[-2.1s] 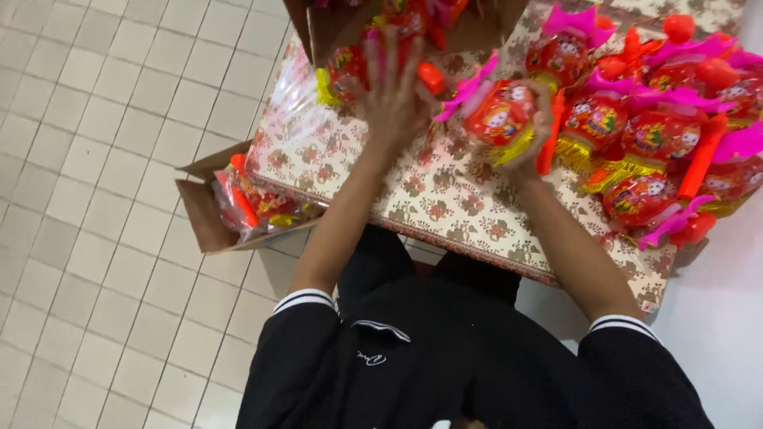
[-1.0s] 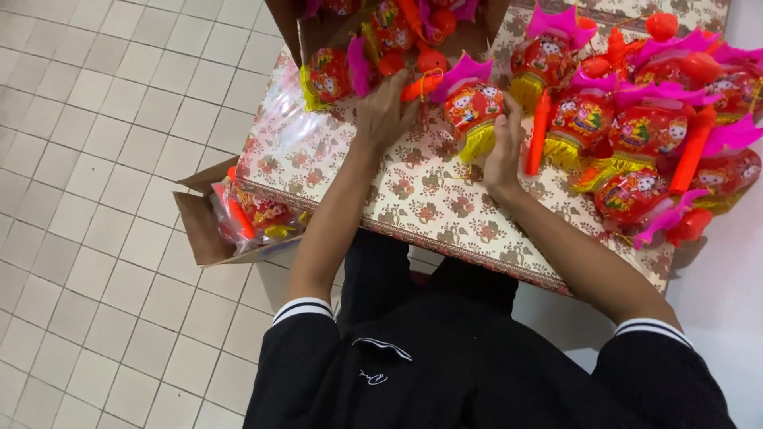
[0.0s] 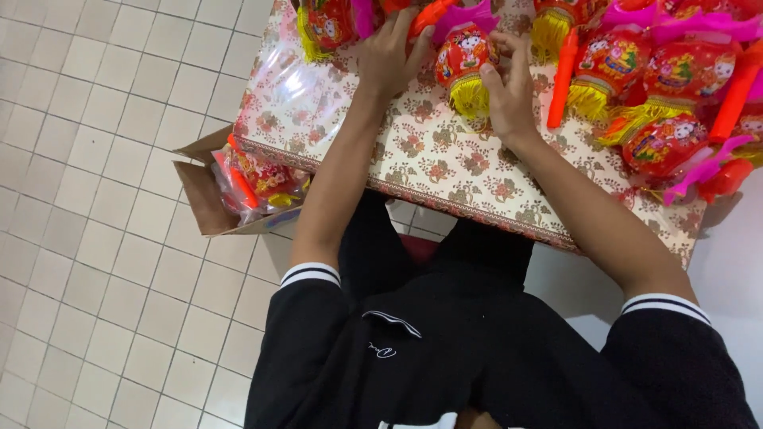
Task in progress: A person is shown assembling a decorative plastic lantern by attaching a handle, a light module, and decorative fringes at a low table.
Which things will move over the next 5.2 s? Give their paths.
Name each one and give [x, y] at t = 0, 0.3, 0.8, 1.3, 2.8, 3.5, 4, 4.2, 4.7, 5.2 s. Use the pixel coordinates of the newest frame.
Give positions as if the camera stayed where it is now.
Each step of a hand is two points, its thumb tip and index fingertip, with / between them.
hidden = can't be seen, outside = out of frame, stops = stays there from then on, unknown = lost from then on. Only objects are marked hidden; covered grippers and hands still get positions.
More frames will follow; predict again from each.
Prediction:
red plastic lantern with pink top and yellow fringe: [466, 56] [466, 56] [467, 54] [464, 54] [468, 52] [466, 68] [460, 89] [463, 91] [472, 93] [481, 91]
orange plastic tube handle: [428, 17] [430, 16] [431, 23] [429, 26] [438, 28] [435, 49] [422, 103] [416, 107] [418, 115] [417, 120]
left hand: [430, 29]/[420, 12] [429, 30]/[421, 15] [434, 35]/[424, 22] [434, 37]/[424, 25] [437, 38]/[433, 22] [432, 60]/[424, 30] [419, 104]/[417, 88] [420, 106]/[416, 95] [428, 119]/[418, 106] [430, 128]/[421, 104]
right hand: [484, 63]/[490, 37] [486, 64]/[493, 36] [487, 65]/[496, 38] [484, 65]/[494, 37] [480, 67]/[495, 38] [469, 85]/[477, 56] [429, 108]/[436, 81] [430, 109]/[428, 91] [432, 101]/[436, 96] [443, 99]/[437, 101]

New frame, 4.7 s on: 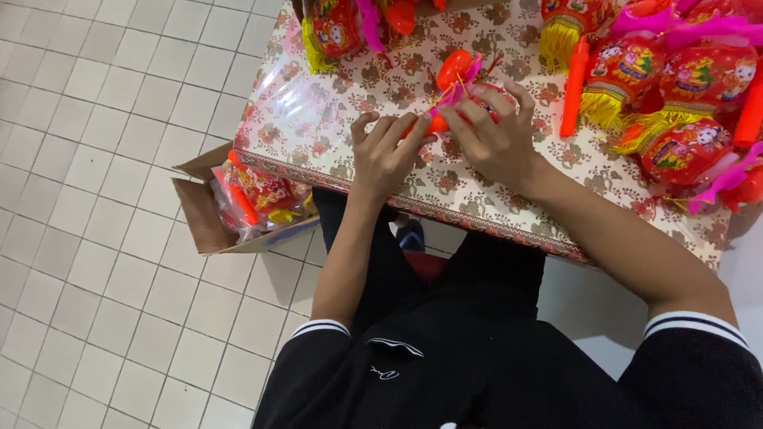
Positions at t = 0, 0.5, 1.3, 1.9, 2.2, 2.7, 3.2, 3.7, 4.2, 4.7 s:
red plastic lantern with pink top and yellow fringe: [483, 102] [492, 101] [490, 99] [494, 71] stops
right hand: [441, 112]/[445, 106] [452, 109]/[446, 111] [450, 113]/[455, 119] [447, 99]/[453, 78] [448, 100]/[456, 75] [460, 97]/[460, 75] [448, 103]/[454, 74] [454, 102]/[455, 75] stops

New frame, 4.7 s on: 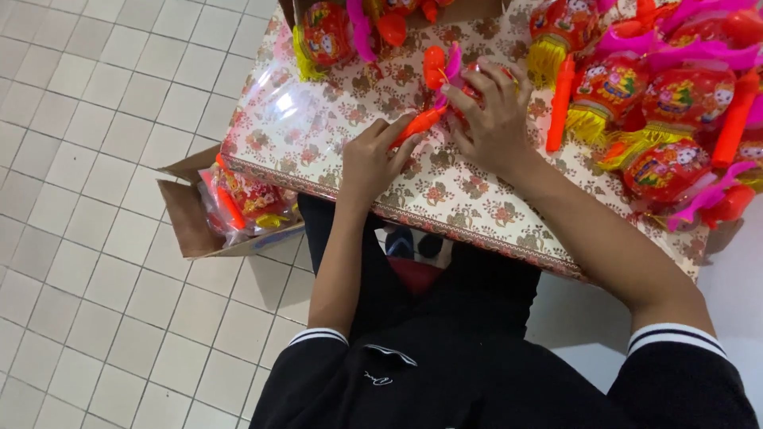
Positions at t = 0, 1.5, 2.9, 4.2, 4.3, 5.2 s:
orange plastic tube handle: [417, 125] [414, 139] [416, 137] [420, 140] [412, 147] [437, 122]
left hand: [419, 137]/[410, 116] [424, 148]/[419, 123] [419, 145]/[417, 126] [417, 147]/[418, 134] [428, 159]/[419, 136] [446, 118]/[449, 95]
right hand: [446, 111]/[447, 87] [440, 129]/[438, 116] [429, 139]/[429, 121] [426, 146]/[428, 126] [426, 144]/[428, 130] [428, 134]/[419, 132]

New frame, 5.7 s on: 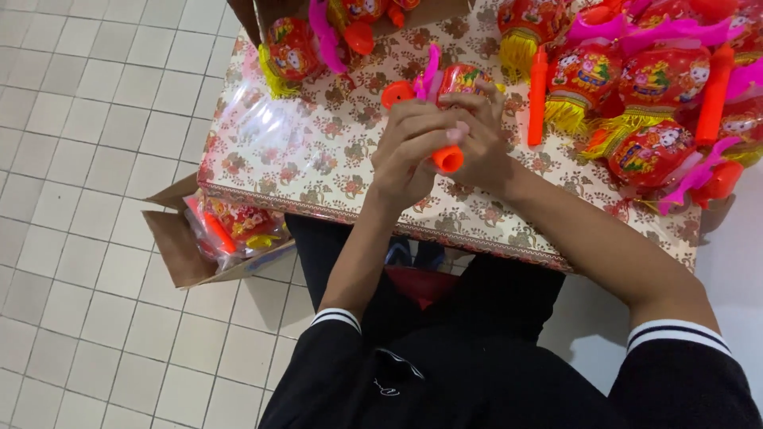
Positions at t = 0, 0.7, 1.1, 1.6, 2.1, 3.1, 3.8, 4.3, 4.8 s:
orange plastic tube handle: [444, 154] [407, 137] [430, 143] [443, 134] [456, 123] [427, 130] [421, 131] [447, 133] [445, 133]
left hand: [447, 167]/[465, 127] [387, 143]/[421, 133] [447, 167]/[447, 133] [459, 144]/[448, 120] [448, 134]/[461, 103] [432, 134]/[438, 103] [425, 149]/[434, 113] [452, 144]/[460, 116] [455, 143]/[462, 116]
right hand: [417, 151]/[431, 122] [443, 136]/[438, 124] [440, 152]/[452, 141] [457, 136]/[464, 120] [476, 127]/[478, 108] [468, 144]/[472, 124] [435, 151]/[434, 149] [459, 142]/[455, 135] [466, 139]/[459, 136]

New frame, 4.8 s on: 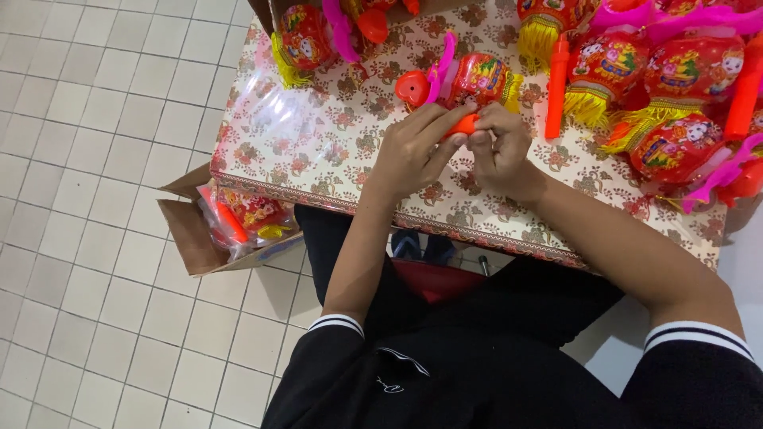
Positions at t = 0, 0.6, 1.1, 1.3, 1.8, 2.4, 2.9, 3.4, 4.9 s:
orange plastic tube handle: [457, 125] [454, 124] [460, 119] [458, 118] [453, 115] [453, 114] [451, 115] [413, 126] [411, 140]
left hand: [467, 136]/[475, 109] [469, 137]/[471, 109] [467, 132]/[476, 100] [466, 132]/[473, 100] [461, 128]/[468, 99] [460, 126]/[465, 100] [453, 125]/[463, 100] [405, 113]/[422, 78] [417, 148]/[415, 130]
right hand: [478, 132]/[471, 129] [470, 130]/[464, 132] [474, 125]/[471, 122] [474, 124]/[471, 119] [469, 118]/[476, 114] [467, 117]/[471, 113] [465, 119]/[468, 114] [425, 153]/[413, 157] [431, 139]/[418, 131]

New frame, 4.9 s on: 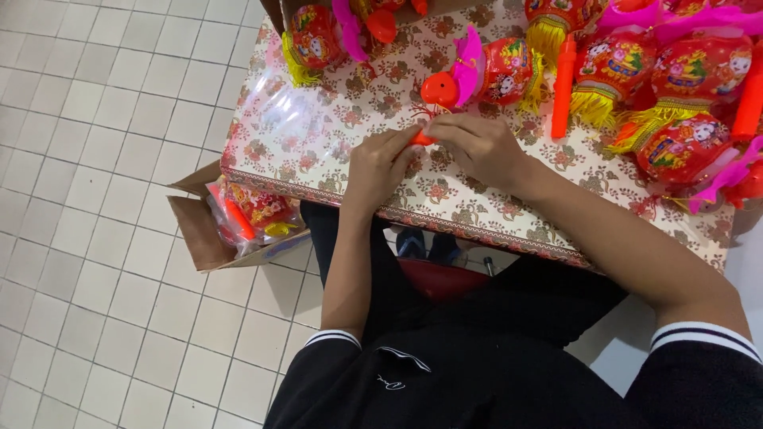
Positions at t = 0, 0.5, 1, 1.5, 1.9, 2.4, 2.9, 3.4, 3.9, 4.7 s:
left hand: [425, 147]/[423, 129] [425, 152]/[422, 132] [423, 156]/[422, 140] [421, 154]/[418, 136] [426, 153]/[425, 136] [425, 158]/[424, 144] [424, 146]/[413, 126] [419, 142]/[415, 122] [381, 127]/[393, 127] [411, 140]/[407, 136]
right hand: [438, 137]/[426, 130] [434, 144]/[429, 131] [437, 150]/[427, 148] [431, 148]/[425, 138] [427, 148]/[426, 131] [427, 154]/[424, 139] [438, 134]/[435, 123] [446, 124]/[441, 113] [455, 121]/[454, 109] [456, 126]/[452, 113]

